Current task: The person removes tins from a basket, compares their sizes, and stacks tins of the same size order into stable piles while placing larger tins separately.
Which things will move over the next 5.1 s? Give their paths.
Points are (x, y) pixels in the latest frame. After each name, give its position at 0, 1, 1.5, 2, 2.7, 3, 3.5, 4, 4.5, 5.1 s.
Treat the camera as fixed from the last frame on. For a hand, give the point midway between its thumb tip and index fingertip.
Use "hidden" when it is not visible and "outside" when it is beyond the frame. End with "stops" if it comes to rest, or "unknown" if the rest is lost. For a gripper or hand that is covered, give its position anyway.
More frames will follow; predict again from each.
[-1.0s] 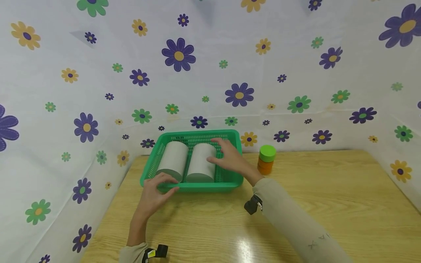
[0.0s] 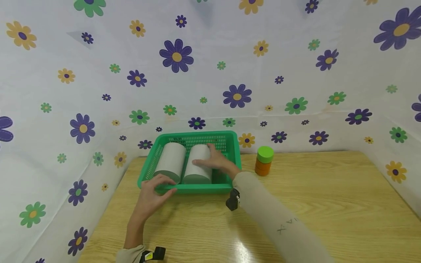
white cylindrical tin: (199, 164) (198, 162) (199, 152) (204, 147) (217, 153) (224, 155) (238, 159) (255, 159) (279, 151) (304, 143)
right hand: (203, 151) (203, 149) (204, 138) (210, 134) (223, 139) (231, 143) (246, 149) (264, 152) (289, 147) (312, 142)

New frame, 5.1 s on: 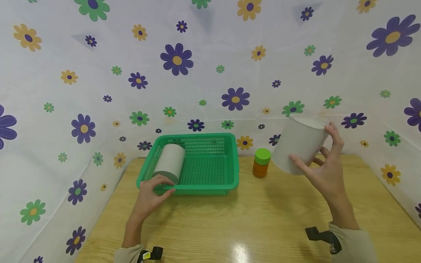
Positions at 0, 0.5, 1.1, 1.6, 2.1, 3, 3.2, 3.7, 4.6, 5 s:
white cylindrical tin: (299, 145) (303, 148) (299, 158) (296, 162) (296, 162) stops
right hand: (308, 143) (308, 147) (302, 153) (297, 157) (293, 157) (295, 157) (295, 157) (303, 154) (263, 157) (239, 159)

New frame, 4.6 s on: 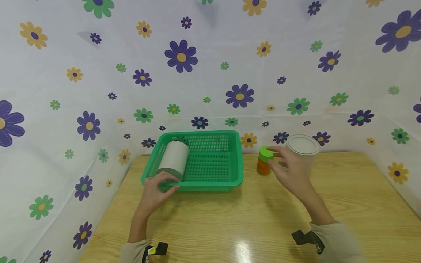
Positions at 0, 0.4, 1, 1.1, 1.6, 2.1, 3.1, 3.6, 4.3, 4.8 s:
white cylindrical tin: (174, 161) (174, 161) (174, 161) (174, 161) (174, 161) (174, 161) (173, 160) (173, 161) (178, 159) (186, 153)
right hand: (268, 155) (243, 157) (214, 157) (210, 155) (195, 150) (189, 150) (180, 152) (179, 152) (184, 150) (195, 143)

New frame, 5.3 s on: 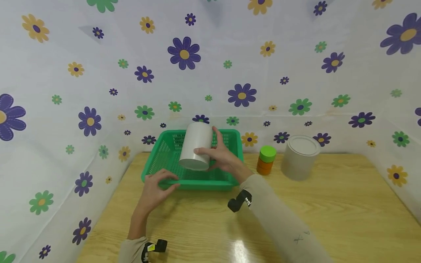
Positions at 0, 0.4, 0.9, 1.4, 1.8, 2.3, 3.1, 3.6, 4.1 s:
white cylindrical tin: (196, 146) (207, 145) (226, 151) (246, 161) (263, 172) (289, 185) (308, 190) (317, 192) (317, 192)
right hand: (208, 137) (220, 136) (241, 145) (259, 157) (277, 166) (301, 180) (313, 188) (322, 192) (322, 196)

